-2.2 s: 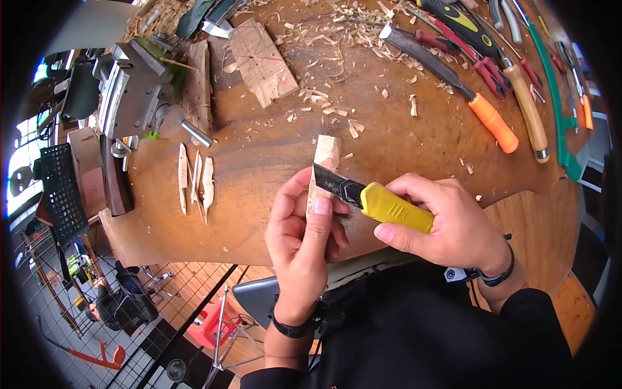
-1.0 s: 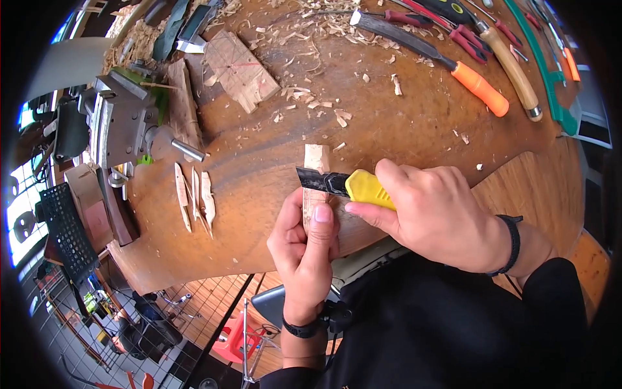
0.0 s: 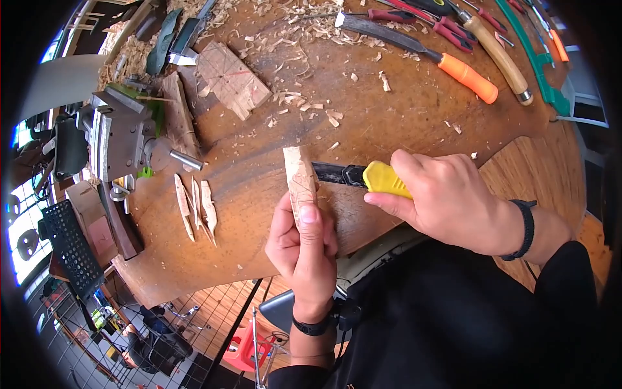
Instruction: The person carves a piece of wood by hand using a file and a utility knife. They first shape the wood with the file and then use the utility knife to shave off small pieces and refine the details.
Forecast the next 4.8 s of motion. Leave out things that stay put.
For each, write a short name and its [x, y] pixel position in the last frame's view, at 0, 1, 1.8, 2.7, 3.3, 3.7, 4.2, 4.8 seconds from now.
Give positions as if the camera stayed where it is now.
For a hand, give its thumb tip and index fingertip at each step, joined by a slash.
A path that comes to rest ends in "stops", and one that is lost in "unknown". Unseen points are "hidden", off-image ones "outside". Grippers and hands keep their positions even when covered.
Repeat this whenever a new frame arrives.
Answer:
small pale wood block with drawn markings: [302, 190] [311, 187] [318, 188] [313, 189] [316, 197] [334, 193] [333, 196] [348, 209]
yellow utility knife: [379, 178] [355, 171] [368, 169] [372, 171] [367, 130] [360, 121] [352, 126] [363, 127]
left hand: [301, 201]/[309, 182] [314, 198]/[317, 180] [314, 200]/[321, 181] [309, 200]/[318, 181] [316, 210]/[325, 193] [335, 219]/[335, 196] [322, 213]/[339, 192] [360, 221]/[316, 191]
right hand: [369, 200]/[407, 177] [347, 192]/[387, 172] [360, 189]/[398, 174] [363, 191]/[400, 180] [352, 165]/[387, 155] [328, 158]/[341, 165] [324, 186]/[343, 170] [338, 157]/[344, 163]

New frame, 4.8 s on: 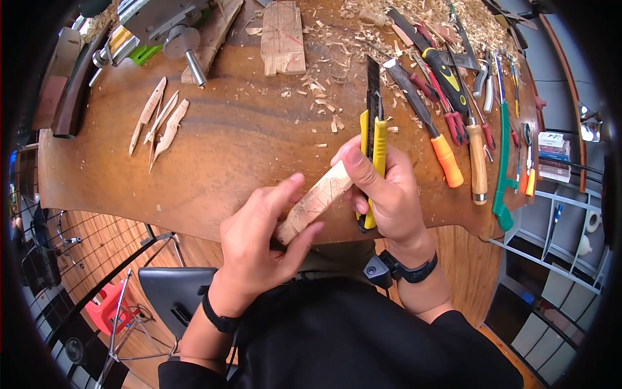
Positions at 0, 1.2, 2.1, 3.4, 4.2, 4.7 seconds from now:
small pale wood block with drawn markings: [316, 199] [291, 205] [326, 204] [327, 194] [321, 208] [317, 204]
yellow utility knife: [373, 141] [329, 208] [351, 234] [346, 232] [352, 221] [352, 236]
left hand: [313, 218]/[299, 169] [292, 215]/[274, 202] [351, 322]/[327, 272] [353, 282]/[322, 272] [379, 288]/[338, 271] [337, 300]/[309, 279]
right hand: [345, 149]/[334, 160] [324, 227]/[338, 201] [346, 251]/[365, 242] [337, 253]/[371, 247] [341, 227]/[369, 242] [341, 254]/[371, 252]

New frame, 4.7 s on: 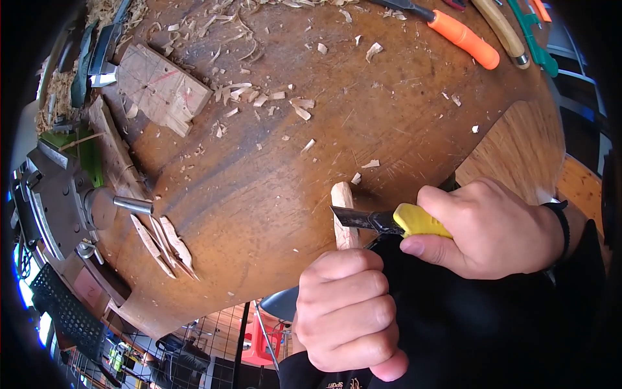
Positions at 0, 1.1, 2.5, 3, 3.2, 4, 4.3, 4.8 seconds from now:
small pale wood block with drawn markings: [347, 240] [351, 240] [341, 246] [331, 243] [336, 243] [339, 249] [352, 252] [349, 249]
yellow utility knife: [410, 221] [410, 219] [379, 210] [390, 210] [376, 200] [380, 201] [377, 196] [398, 216]
left hand: [402, 375]/[381, 321] [380, 387]/[377, 323] [340, 381]/[362, 322] [299, 383]/[337, 326] [317, 385]/[348, 327] [330, 380]/[353, 324] [381, 375]/[373, 320] [382, 374]/[370, 321]
right hand: [407, 256]/[440, 224] [401, 248]/[443, 225] [370, 237]/[414, 219] [381, 235]/[423, 222] [367, 225]/[410, 212] [371, 224]/[413, 217] [372, 220]/[410, 214] [395, 247]/[433, 221]

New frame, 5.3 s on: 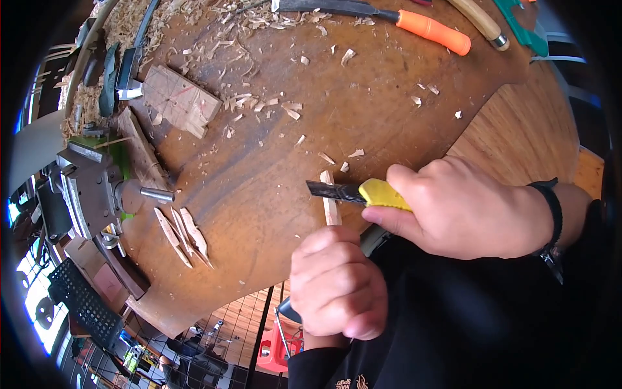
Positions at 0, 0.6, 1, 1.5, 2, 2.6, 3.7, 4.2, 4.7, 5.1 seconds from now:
small pale wood block with drawn markings: [333, 219] [305, 210] [300, 215] [294, 218] [300, 219] [313, 223] [296, 198] stops
yellow utility knife: [376, 194] [378, 176] [386, 196] [375, 195] [365, 192] [371, 192] [386, 125] [406, 122] stops
left hand: [355, 335]/[358, 296] [333, 343]/[351, 295] [317, 346]/[342, 297] [306, 345]/[337, 298] [304, 346]/[336, 299] [316, 338]/[339, 296] [323, 211]/[319, 249] [298, 226]/[321, 263] [300, 217]/[321, 262] [345, 203]/[319, 220]
right hand: [373, 220]/[418, 202] [369, 200]/[412, 190] [382, 224]/[418, 203] [371, 221]/[410, 201] [362, 217]/[403, 198] [364, 214]/[406, 203] [385, 162]/[395, 165] [431, 143]/[396, 161] unknown

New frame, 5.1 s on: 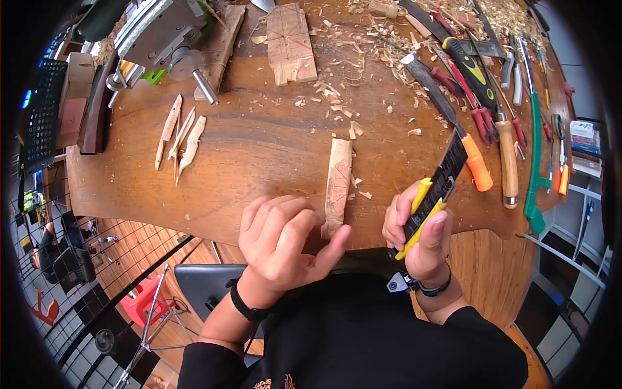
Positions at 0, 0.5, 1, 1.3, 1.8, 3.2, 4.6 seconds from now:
small pale wood block with drawn markings: [338, 187] [309, 186] [315, 190] stops
yellow utility knife: [429, 201] [425, 202] [403, 204] [390, 208] [379, 206] [363, 192] [358, 193]
left hand: [338, 221]/[317, 216] [310, 210]/[297, 184] [315, 203]/[301, 188] [322, 206]/[305, 191] [320, 208]/[308, 187] [316, 212]/[304, 191] [314, 210]/[302, 188]
right hand: [443, 220]/[397, 218] [440, 219]/[395, 215] [396, 221]/[383, 222] [371, 221]/[389, 218] [361, 221]/[390, 219] [347, 208]/[381, 210] [346, 207]/[381, 213]

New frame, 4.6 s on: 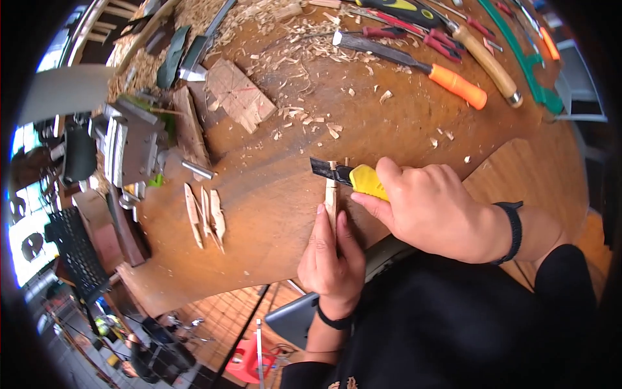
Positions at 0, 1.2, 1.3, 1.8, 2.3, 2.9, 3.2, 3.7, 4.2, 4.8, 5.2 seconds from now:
small pale wood block with drawn markings: [330, 201] [337, 210] [338, 211] [344, 214] [345, 214] [351, 214] [352, 210] [348, 211] [346, 211] [337, 199] [336, 201]
yellow utility knife: [365, 181] [375, 206] [376, 208] [390, 212] [380, 211] [386, 211] [416, 209] [402, 220] [382, 209] [392, 199] [382, 208]
left hand: [339, 215]/[317, 204] [342, 215]/[318, 204] [343, 216]/[322, 204] [345, 216]/[332, 205] [348, 218]/[332, 205] [349, 219]/[335, 205] [347, 217]/[336, 204] [349, 218]/[333, 201] [346, 216]/[330, 203] [339, 226]/[325, 205] [339, 228]/[321, 205]
right hand: [362, 199]/[396, 186] [371, 227]/[402, 209] [373, 229]/[404, 211] [385, 234]/[417, 217] [374, 230]/[412, 215] [381, 231]/[417, 215] [406, 225]/[440, 214] [392, 241]/[427, 221] [371, 227]/[410, 210] [373, 221]/[403, 207] [370, 192]/[396, 230]

